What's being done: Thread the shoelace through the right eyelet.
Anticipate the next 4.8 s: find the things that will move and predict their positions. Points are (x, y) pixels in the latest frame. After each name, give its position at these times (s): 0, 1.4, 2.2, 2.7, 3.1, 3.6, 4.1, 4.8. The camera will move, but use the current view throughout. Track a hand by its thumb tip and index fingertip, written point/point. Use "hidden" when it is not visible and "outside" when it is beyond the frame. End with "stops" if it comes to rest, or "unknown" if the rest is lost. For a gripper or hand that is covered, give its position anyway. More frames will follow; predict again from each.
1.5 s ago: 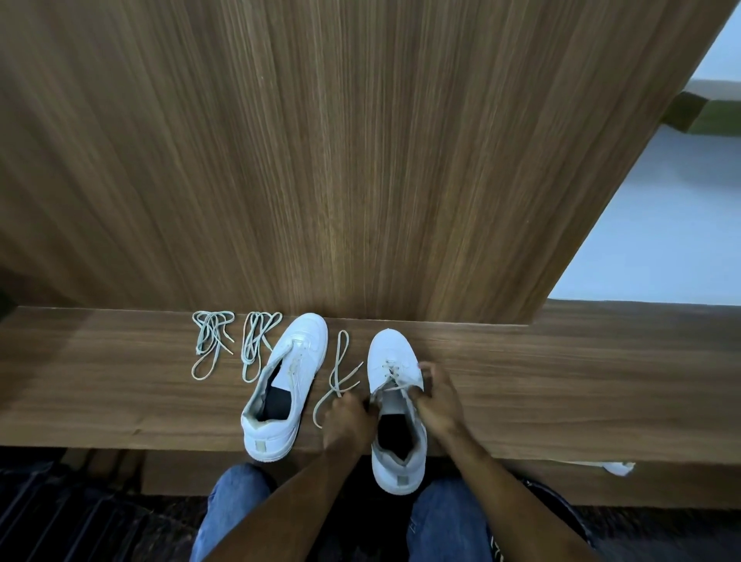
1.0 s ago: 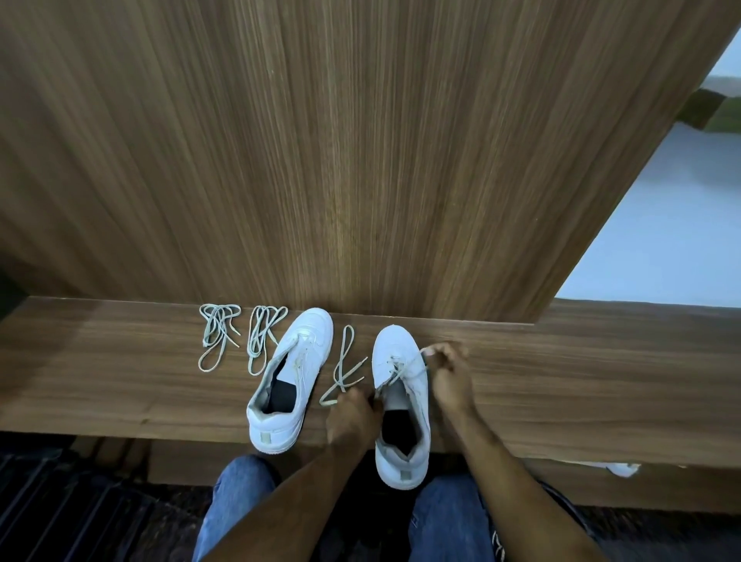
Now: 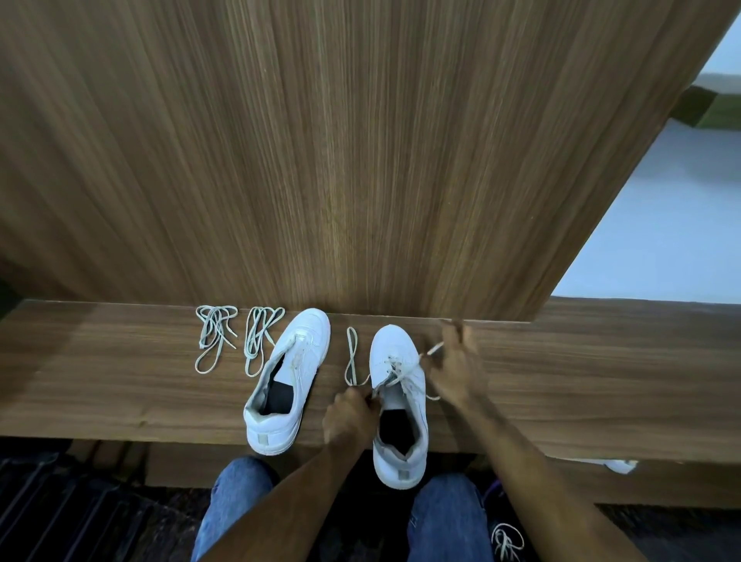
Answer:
white shoelace: (394, 373) (390, 372) (384, 369) (392, 366) (387, 364) (382, 362) (395, 376) (378, 366)
left hand: (376, 398)/(370, 396) (366, 406)/(360, 417) (359, 363)/(359, 367) (373, 354)/(379, 353) (387, 365)/(383, 350) (359, 339)/(364, 342) (388, 373)/(386, 361) (377, 336)/(373, 316)
right hand: (425, 353)/(435, 328) (415, 392)/(408, 387) (410, 399)/(403, 395) (414, 401)/(403, 397) (412, 398)/(404, 396) (414, 400)/(403, 397) (413, 399)/(402, 401) (411, 398)/(404, 405)

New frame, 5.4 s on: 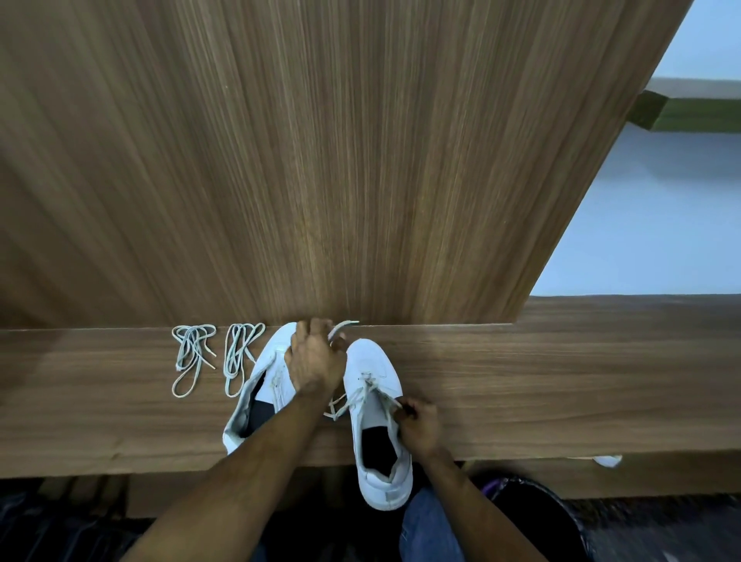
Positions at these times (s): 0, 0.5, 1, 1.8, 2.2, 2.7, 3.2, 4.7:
white shoelace: (350, 388) (327, 369) (329, 371) (348, 386) (331, 380) (361, 385) (357, 386) (372, 381)
left hand: (336, 336)/(331, 329) (355, 406)/(350, 411) (352, 412)/(347, 411) (355, 410)/(349, 405) (355, 410)/(350, 408) stops
right hand: (394, 408)/(387, 412) (397, 409)/(389, 394) (381, 381)/(383, 381) (412, 359)/(406, 365) (370, 400)/(365, 387) (404, 350)/(411, 333) (386, 373)/(380, 376) (397, 399)/(388, 395)

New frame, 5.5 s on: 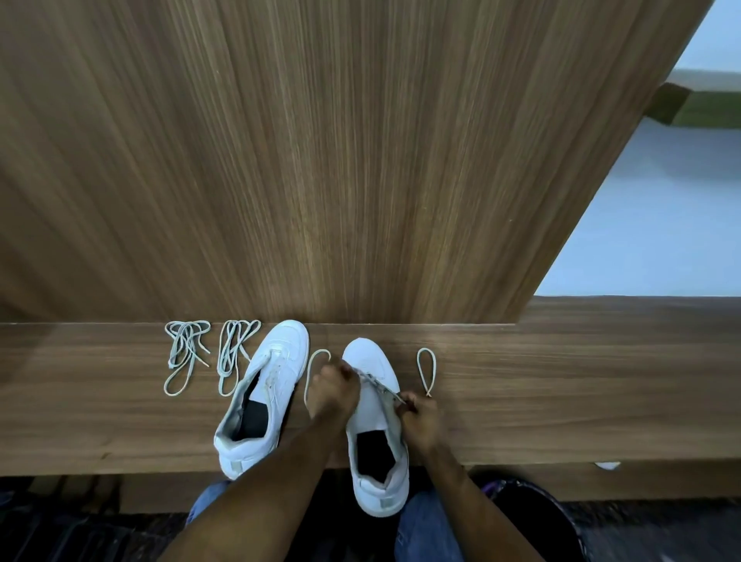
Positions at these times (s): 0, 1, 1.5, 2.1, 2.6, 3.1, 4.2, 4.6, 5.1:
white shoelace: (373, 379) (377, 381) (360, 363) (369, 374) (348, 344) (350, 368) (323, 369) stops
left hand: (346, 367)/(344, 367) (373, 376)/(370, 362) (328, 311)/(328, 313) (355, 356)/(358, 358) (368, 372)/(366, 345) (332, 309)/(332, 312) (351, 400)/(339, 402) (349, 405)/(333, 404) (350, 405)/(333, 406)
right hand: (398, 407)/(388, 409) (399, 407)/(392, 414) (400, 406)/(389, 402) (401, 408)/(388, 408) (399, 408)/(390, 413) (399, 406)/(389, 409) (371, 404)/(360, 380) (379, 379)/(373, 380) (364, 398)/(360, 391)

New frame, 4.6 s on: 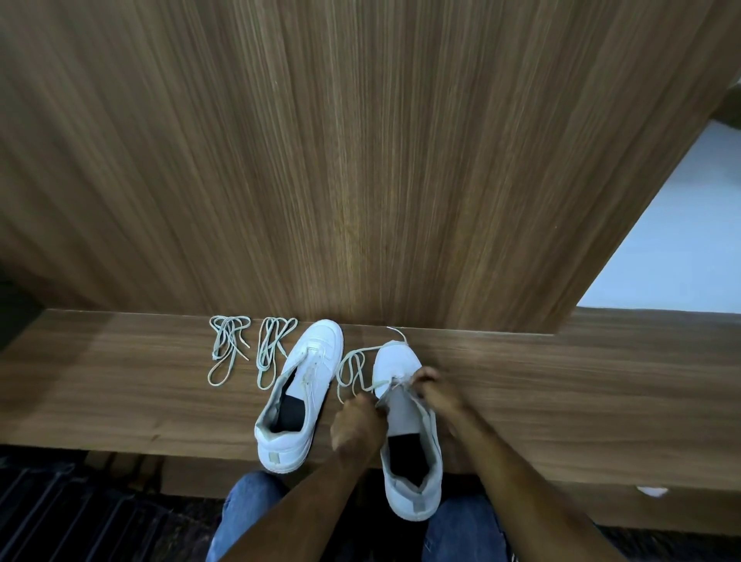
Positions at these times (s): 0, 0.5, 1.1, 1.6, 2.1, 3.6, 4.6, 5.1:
white shoelace: (359, 369) (358, 367) (373, 374) (379, 378) (377, 379) (389, 379) (414, 364) (410, 370)
right hand: (413, 382)/(407, 383) (397, 401)/(393, 393) (422, 369)/(430, 346) (419, 355)/(415, 355) (398, 396)/(396, 382) (427, 372)/(418, 379) (414, 319)/(413, 327) (416, 376)/(416, 385)

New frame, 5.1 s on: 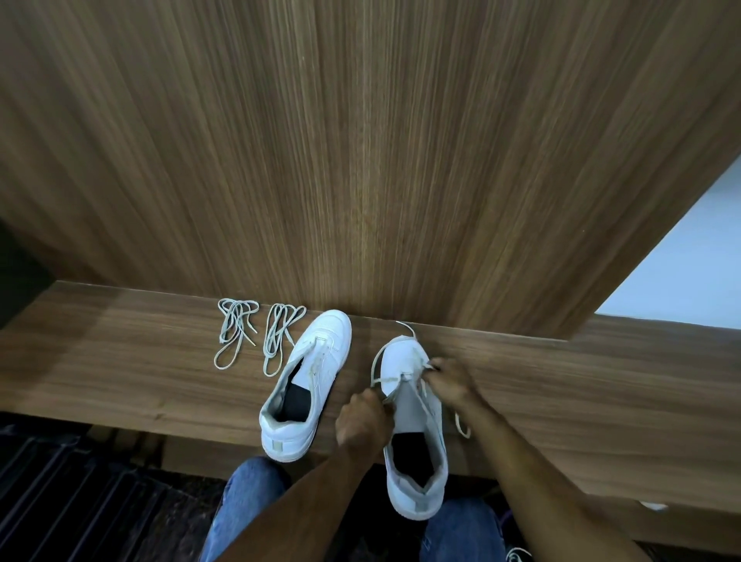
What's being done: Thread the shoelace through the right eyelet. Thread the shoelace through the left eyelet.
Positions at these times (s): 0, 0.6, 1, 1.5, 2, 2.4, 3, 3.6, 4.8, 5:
white sneaker: (413, 425) (414, 425) (412, 425) (414, 425) (412, 399) (411, 390) stops
white shoelace: (421, 369) (436, 369) (442, 368) (445, 382) (472, 391) (545, 425) outside outside stops
white shoelace: (279, 333) (279, 333) (279, 333) (279, 333) (279, 333) (279, 333) (279, 333) (279, 333) (272, 331) (301, 306)
left hand: (390, 401)/(373, 401) (387, 403)/(371, 400) (387, 403)/(370, 401) (388, 403)/(371, 400) (391, 369)/(376, 368) (434, 434)/(412, 430) (433, 437)/(428, 414) (422, 427)/(416, 418) (264, 346)/(274, 349) (309, 289)/(314, 286)
right hand: (425, 374)/(424, 383) (431, 368)/(422, 371) (432, 351)/(428, 357) (423, 349)/(420, 358) (452, 354)/(450, 367) (527, 377)/(520, 383) (603, 547)/outside (467, 415)/(455, 418) (384, 401)/(384, 395) (381, 390)/(380, 376)

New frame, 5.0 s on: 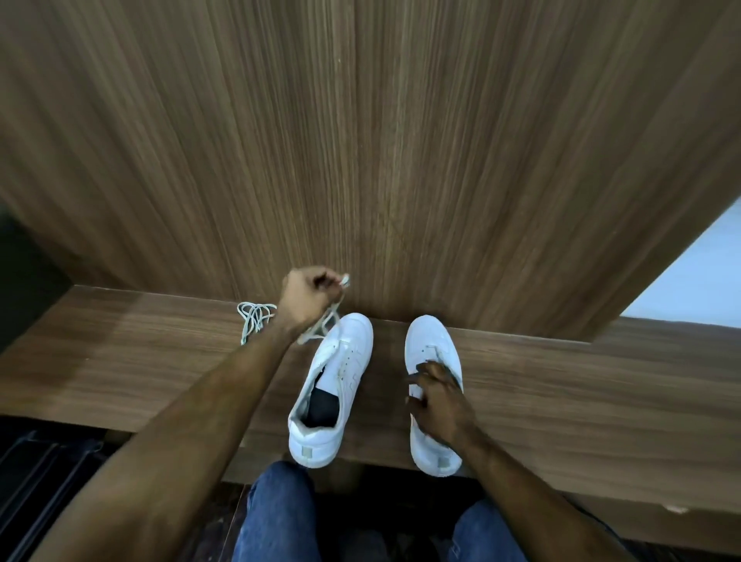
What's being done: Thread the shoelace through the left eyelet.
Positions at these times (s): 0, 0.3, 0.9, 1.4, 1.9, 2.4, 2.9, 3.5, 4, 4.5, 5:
white shoelace: (329, 311) (411, 243) (405, 348) (483, 307) (452, 350) (493, 358) (472, 387) (480, 386) (484, 386) (489, 373) (497, 382)
left hand: (336, 293)/(343, 290) (404, 213)/(408, 212) (400, 299)/(402, 296) (345, 299)/(344, 305) (445, 334)/(447, 337) (383, 344)/(382, 352) (436, 349)/(435, 353) (439, 361)/(439, 365) (433, 389)/(418, 363) (419, 387)/(405, 386) (413, 388)/(406, 383)
right hand: (409, 395)/(407, 381) (432, 323)/(431, 306) (444, 317)/(444, 330) (607, 302)/(616, 294) (454, 357)/(449, 358) (580, 348)/(589, 357) (458, 371)/(449, 348) (459, 373)/(452, 350) (485, 364)/(466, 360) (452, 359)/(450, 358) (485, 367)/(479, 369)

